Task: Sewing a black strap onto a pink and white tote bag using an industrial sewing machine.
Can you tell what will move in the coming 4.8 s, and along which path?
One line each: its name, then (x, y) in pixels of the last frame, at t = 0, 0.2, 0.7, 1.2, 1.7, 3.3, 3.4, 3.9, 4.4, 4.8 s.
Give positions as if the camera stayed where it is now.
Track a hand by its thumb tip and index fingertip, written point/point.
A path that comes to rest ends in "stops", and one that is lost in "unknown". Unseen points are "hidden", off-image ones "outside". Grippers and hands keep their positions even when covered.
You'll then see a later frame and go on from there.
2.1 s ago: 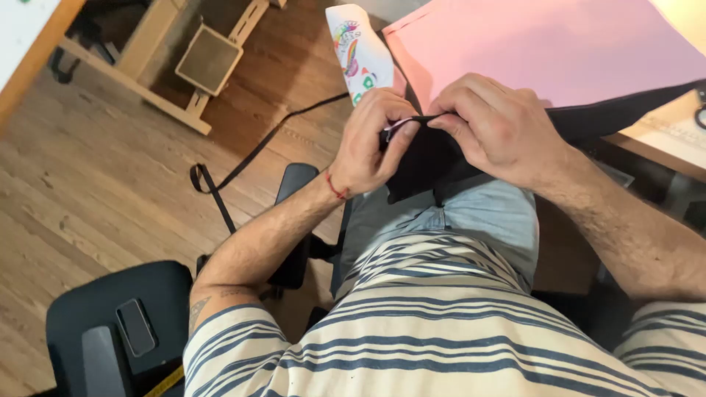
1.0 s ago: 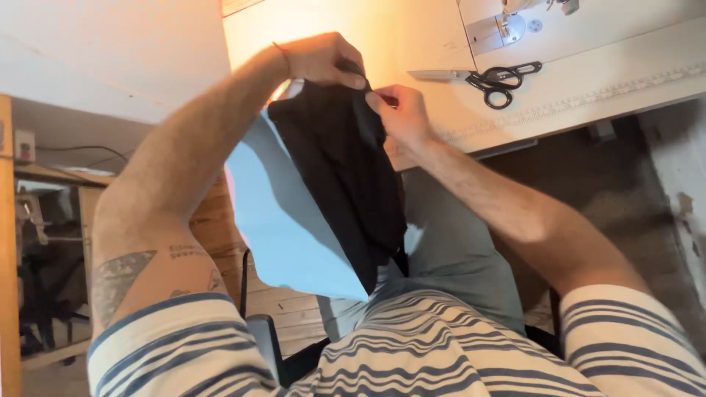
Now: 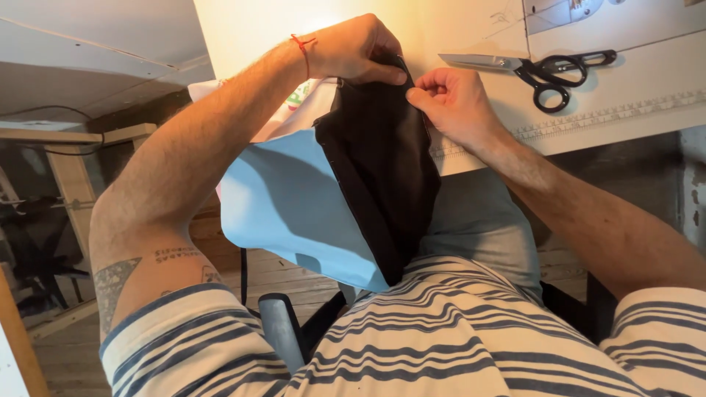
pink, white and blue tote bag with black panel: (331, 176) (336, 175) (333, 179) (334, 186) (339, 186) (341, 189) (339, 192) stops
black-handled scissors: (532, 72) (532, 72) (533, 85) outside outside stops
black strap: (243, 273) (248, 273) (260, 281) (261, 289) (270, 282) (260, 289) (257, 293) (245, 289) (240, 283) (245, 283)
left hand: (401, 81)/(396, 75) (402, 82)/(398, 75) (396, 82)/(394, 77) (404, 82)/(404, 74) (413, 87)/(413, 80) (412, 92)/(413, 83) (412, 92)/(413, 81) (409, 100)/(411, 87) (420, 87)/(414, 81) (413, 100)/(413, 90)
right hand: (412, 93)/(416, 96) (418, 93)/(419, 94) (518, 92)/(506, 70) (683, 68)/(680, 45) (562, 96)/(590, 28) outside (469, 38)/(470, 19) (425, 103)/(421, 99) stops

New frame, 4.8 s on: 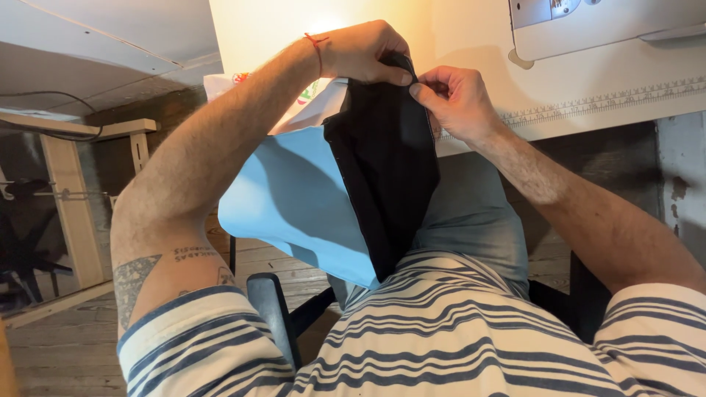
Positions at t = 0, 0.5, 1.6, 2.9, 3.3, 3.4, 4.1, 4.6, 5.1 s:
pink, white and blue tote bag with black panel: (331, 176) (330, 177) (330, 181) (317, 147) (368, 112) (406, 118) (460, 114) (461, 101) (466, 97)
black strap: (233, 254) (234, 261) (234, 265) (245, 291) (262, 229) hidden hidden hidden hidden
left hand: (403, 83)/(404, 76) (402, 84)/(403, 77) (406, 87)/(412, 78) (346, 40)/(348, 24) outside outside (521, 7)/outside outside (386, 15)/(368, 41)
right hand: (416, 89)/(414, 88) (415, 100)/(411, 99) (414, 102)/(411, 101) (374, 88)/(367, 89) (463, 69)/(459, 63) (509, 83)/(511, 70) (552, 62)/(574, 9) (530, 69)/(550, 5) (532, 69)/(553, 6)

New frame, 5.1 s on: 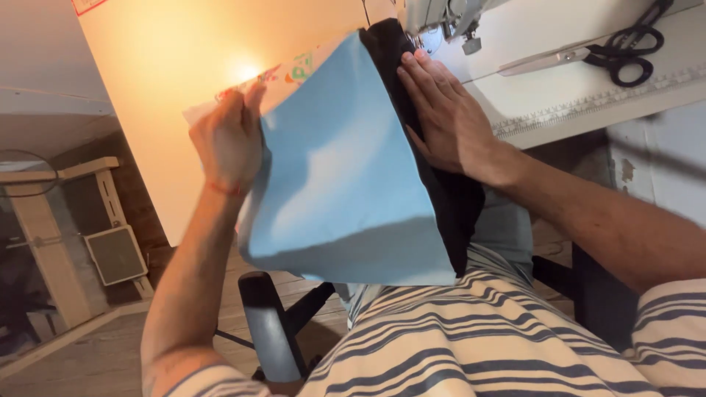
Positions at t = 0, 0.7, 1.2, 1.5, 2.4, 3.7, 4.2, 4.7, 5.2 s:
pink, white and blue tote bag with black panel: (342, 160) (322, 151) (326, 159) (321, 155) (334, 155) (326, 150) (319, 150) stops
left hand: (248, 96)/(238, 119) (410, 114)/(409, 87) (390, 103)/(405, 50) (400, 95)/(406, 60) (395, 98)/(411, 46) (400, 98)/(410, 42) (423, 59)/(405, 58) (421, 56)/(407, 54) (423, 64)/(409, 52)
right hand: (403, 125)/(407, 68) (397, 124)/(404, 70) (393, 125)/(411, 68) (394, 124)/(411, 68) (399, 124)/(422, 66) (413, 133)/(426, 66) (410, 149)/(427, 86) (404, 149)/(424, 89) (406, 154)/(424, 91)

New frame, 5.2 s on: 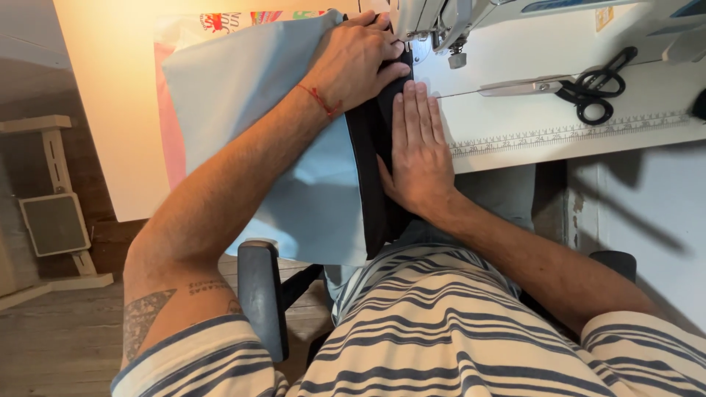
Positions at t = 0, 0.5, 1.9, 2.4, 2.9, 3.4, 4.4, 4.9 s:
black strap: hidden (131, 320) (142, 307) hidden hidden hidden hidden hidden
left hand: (405, 70)/(393, 55) (410, 79)/(397, 52) (410, 72)/(399, 43) stops
right hand: (377, 156)/(402, 96) (531, 120)/(545, 84) (613, 107)/(641, 65) (617, 106)/(639, 64) (606, 115)/(644, 67) (603, 117)/(644, 69) (618, 113)/(640, 71) (605, 121)/(647, 72)

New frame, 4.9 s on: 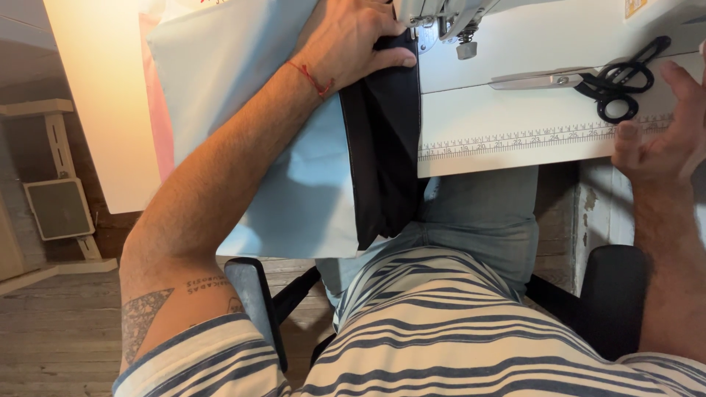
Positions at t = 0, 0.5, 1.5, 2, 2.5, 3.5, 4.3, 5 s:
pink, white and blue tote bag with black panel: (281, 119) (283, 120) (284, 119) (289, 125) (285, 121) (227, 129) (226, 132) (234, 136)
black-handled scissors: (585, 79) (585, 79) (585, 79) (585, 79) (585, 79) (399, 133) (376, 109) (381, 81)
black strap: hidden hidden hidden (129, 311) (121, 311) (112, 261) (106, 246) (106, 265)
left hand: (410, 63)/(398, 38) (412, 63)/(399, 40) (413, 58)/(399, 35) (412, 62)/(403, 35) (409, 61)/(394, 34) (349, 69)/outside (352, 71)/outside (351, 74)/outside

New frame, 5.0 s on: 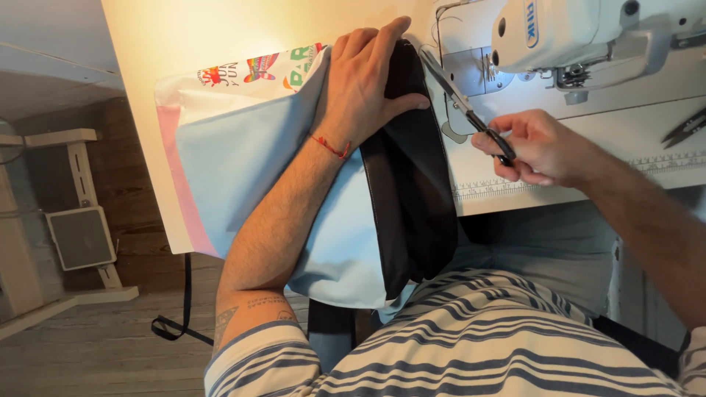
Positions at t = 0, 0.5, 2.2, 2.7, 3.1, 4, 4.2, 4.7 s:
pink, white and blue tote bag with black panel: (303, 171) (302, 172) outside outside outside outside (294, 379) (312, 332)
black strap: (184, 314) (185, 312) outside (303, 391) (312, 393) (327, 395) outside (371, 314)
left hand: (423, 104)/(404, 20) (425, 107)/(405, 20) outside (382, 388)/(364, 383) outside outside outside outside

